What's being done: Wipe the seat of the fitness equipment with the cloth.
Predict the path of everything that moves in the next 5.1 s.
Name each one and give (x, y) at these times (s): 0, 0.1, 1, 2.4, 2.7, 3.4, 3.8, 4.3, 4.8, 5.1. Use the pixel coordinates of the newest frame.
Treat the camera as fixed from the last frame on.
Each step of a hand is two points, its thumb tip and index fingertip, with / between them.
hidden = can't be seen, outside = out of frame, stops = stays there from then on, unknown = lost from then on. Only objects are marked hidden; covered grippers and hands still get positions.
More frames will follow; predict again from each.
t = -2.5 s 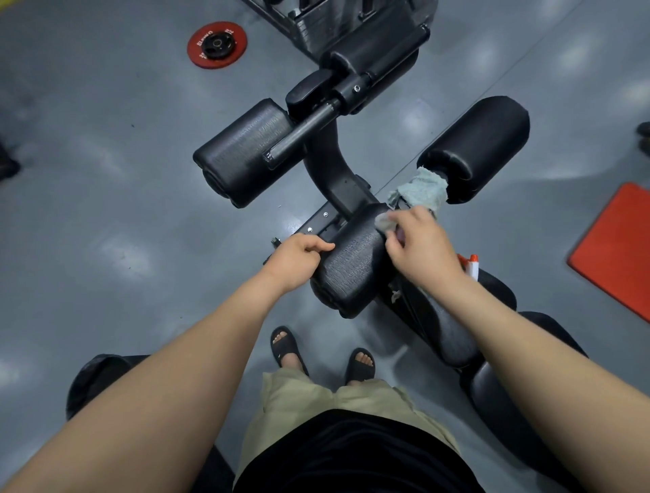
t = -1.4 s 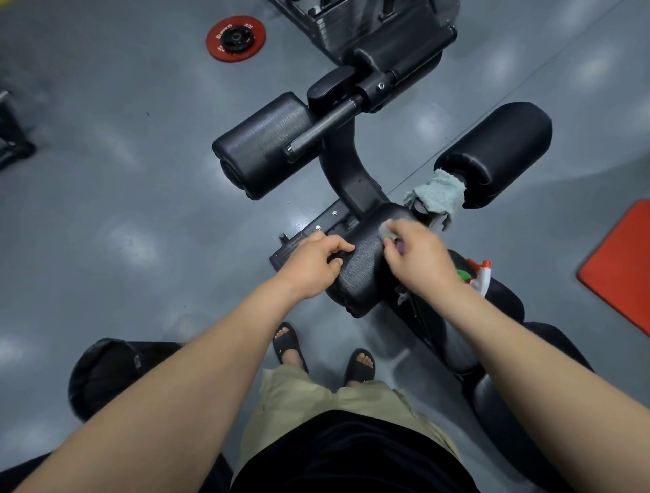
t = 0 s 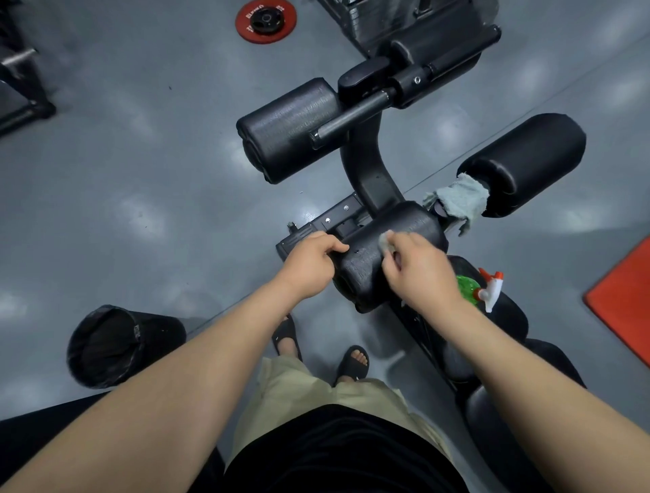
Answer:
pink and grey cloth: (386, 244) (355, 267) (356, 255) (368, 271) (432, 233) (357, 281) (348, 276) (369, 267) (425, 241) (434, 246)
left hand: (315, 257)/(342, 250) (316, 257)/(344, 251) (323, 250)/(340, 242) (358, 256)/(362, 245) (357, 256)/(361, 245) (354, 252)/(360, 245) (346, 241)/(358, 242) (342, 241)/(357, 240) (344, 246)/(354, 242) (356, 269)/(369, 259)
right hand: (386, 251)/(390, 251) (360, 283)/(356, 270) (368, 270)/(359, 242) (370, 297)/(367, 285) (430, 245)/(429, 240) (364, 308)/(358, 297) (351, 304)/(345, 292) (371, 296)/(365, 280) (421, 256)/(423, 247) (432, 258)/(430, 249)

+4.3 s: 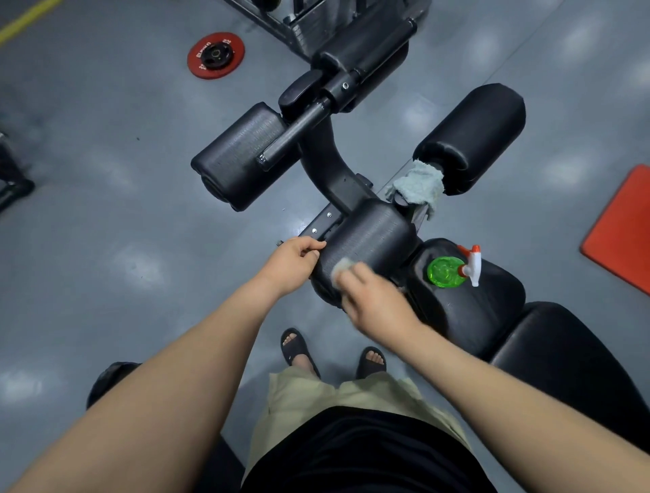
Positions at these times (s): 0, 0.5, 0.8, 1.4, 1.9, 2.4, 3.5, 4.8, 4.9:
pink and grey cloth: (341, 269) (388, 233) (397, 236) (328, 275) (348, 245) (381, 227) (366, 235) (333, 257) (322, 275)
left hand: (313, 250)/(327, 246) (316, 255)/(325, 249) (329, 274)/(340, 262) (285, 263)/(306, 254) (290, 267)/(312, 261) (298, 276)/(323, 277) (292, 274)/(314, 270) (285, 272)/(308, 264) (285, 273)/(310, 267)
right hand: (349, 297)/(340, 283) (388, 248)/(388, 239) (398, 248)/(395, 240) (339, 299)/(328, 282) (352, 266)/(343, 250) (383, 241)/(378, 226) (371, 249)/(366, 238) (349, 277)/(332, 258) (339, 293)/(321, 273)

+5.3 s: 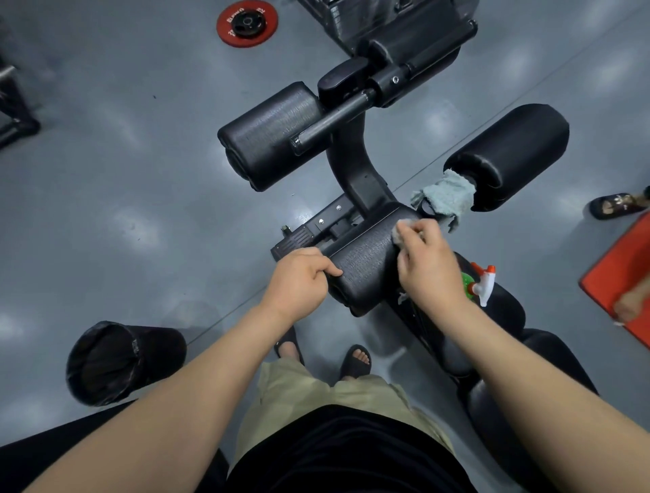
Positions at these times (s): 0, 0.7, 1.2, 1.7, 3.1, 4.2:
pink and grey cloth: (401, 231) (369, 244) (433, 239) (392, 234) (354, 298) (345, 286)
left hand: (313, 274)/(340, 276) (314, 262)/(336, 253) (317, 257)/(337, 256) (308, 262)/(338, 259) (301, 264)/(326, 257) (333, 251)/(327, 266)
right hand: (408, 252)/(402, 229) (384, 260)/(370, 242) (439, 254)/(438, 238) (398, 257)/(391, 244) (373, 313)/(356, 300) (366, 294)/(347, 285)

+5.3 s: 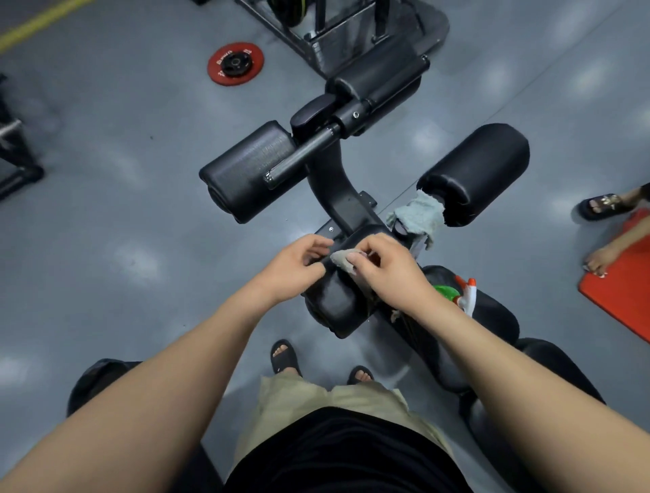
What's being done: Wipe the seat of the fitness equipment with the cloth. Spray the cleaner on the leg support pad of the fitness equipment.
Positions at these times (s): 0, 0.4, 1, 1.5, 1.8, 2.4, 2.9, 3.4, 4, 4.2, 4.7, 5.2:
pink and grey cloth: (347, 261) (352, 254) (356, 252) (330, 241) (337, 261) (360, 284) (378, 302) stops
pale blue-green cloth: (419, 215) (419, 215) (419, 215) (419, 215) (419, 215) (419, 215) (419, 215) (431, 211) (442, 186) (465, 197) (442, 223) (427, 227)
green spray bottle: (453, 296) (453, 296) (453, 296) (453, 296) (453, 296) (453, 296) (458, 294) (463, 282) (548, 244) (546, 248) (583, 247) (604, 271)
left hand: (320, 269)/(331, 249) (333, 233)/(332, 245) (343, 257)/(343, 258) (293, 215)/(296, 231) (310, 210)/(310, 230) (347, 250)/(349, 255) (404, 232)/(407, 232) (444, 214)/(424, 197) (437, 166)/(439, 169) (472, 152)/(463, 162) (463, 184)/(461, 173) (458, 190)/(458, 173)
right hand: (351, 255)/(359, 262) (359, 222)/(365, 249) (370, 229)/(367, 237) (368, 215)/(367, 224) (385, 217)/(380, 229) (455, 272)/(456, 272) (467, 300)/(467, 295) (470, 274)/(467, 279) (575, 205)/(557, 205) (569, 197)/(561, 184) (574, 187)/(566, 204) (571, 210)/(574, 221)

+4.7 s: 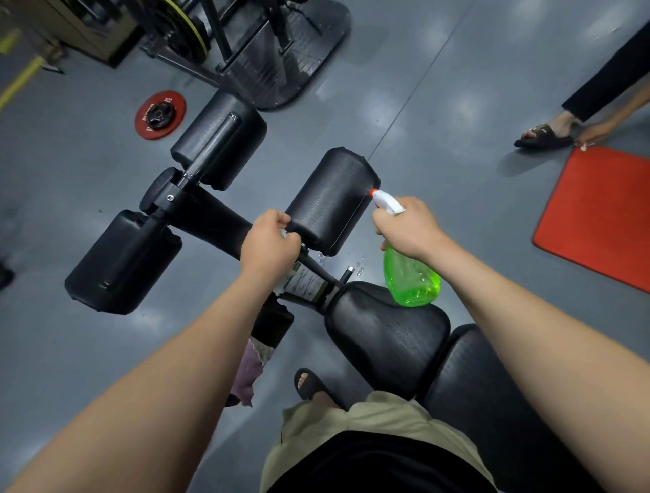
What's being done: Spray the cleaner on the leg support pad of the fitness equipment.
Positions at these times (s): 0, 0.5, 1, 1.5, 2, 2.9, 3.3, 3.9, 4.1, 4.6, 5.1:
pale blue-green cloth: (288, 272) (283, 276) (278, 279) hidden hidden (287, 294) (281, 280) (284, 275) (285, 274) (292, 286) (287, 272)
green spray bottle: (409, 268) (424, 294) (424, 265) (428, 277) (412, 296) (415, 304) (426, 274) (429, 291) (429, 270) (421, 301) (426, 277)
left hand: (289, 234)/(289, 222) (290, 238)/(294, 216) (289, 227)/(281, 213) (295, 230)/(295, 214) (289, 239)/(298, 219) (300, 245)/(292, 221) (301, 226)/(285, 223) (314, 236)/(299, 235) (302, 222)/(288, 228) (309, 232)/(305, 233) (297, 224)/(287, 217)
right hand: (382, 213)/(388, 227) (381, 239)/(390, 248) (392, 206)/(402, 214) (396, 217)/(404, 228) (367, 241)/(384, 249) (373, 245)/(383, 257) (392, 211)/(392, 219) (391, 229)/(404, 241) (398, 207)/(402, 216) (378, 243)/(388, 253) (391, 213)/(401, 227)

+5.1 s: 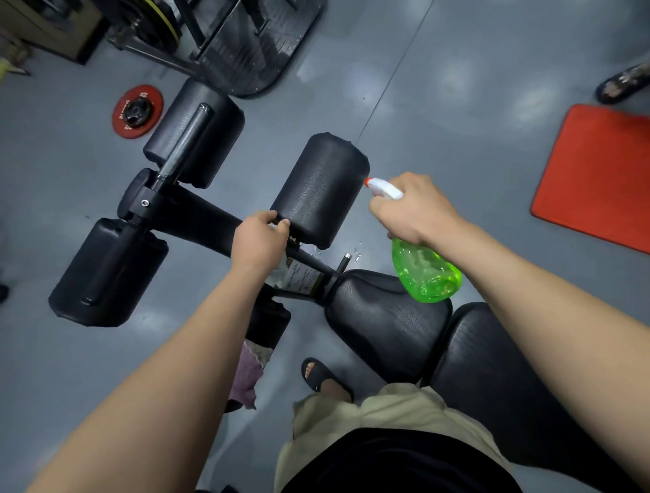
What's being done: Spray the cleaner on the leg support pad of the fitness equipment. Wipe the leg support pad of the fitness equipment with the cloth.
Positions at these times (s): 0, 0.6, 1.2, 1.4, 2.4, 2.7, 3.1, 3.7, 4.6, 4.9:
pale blue-green cloth: (278, 270) (273, 271) (273, 274) (270, 271) (280, 275) (277, 273) (278, 285) (285, 308) (307, 258) (345, 230)
green spray bottle: (424, 264) (430, 262) (419, 291) (422, 268) (418, 268) (409, 295) (395, 297) (354, 307) (352, 302) (352, 302)
left hand: (283, 219)/(273, 212) (282, 211)/(276, 226) (285, 217)/(265, 211) (276, 213)/(262, 210) (287, 218)/(274, 215) (283, 216)/(270, 212) (275, 231)/(273, 225) (271, 273)/(277, 278) (287, 243)/(289, 242) (277, 227)/(278, 223)
right hand: (381, 201)/(393, 215) (389, 192)/(401, 209) (373, 227)/(388, 239) (386, 198)/(396, 212) (383, 200)/(399, 210) (366, 234)/(382, 244) (356, 231)/(367, 240) (360, 292)/(369, 297) (317, 277)/(313, 257) (339, 234)/(348, 231)

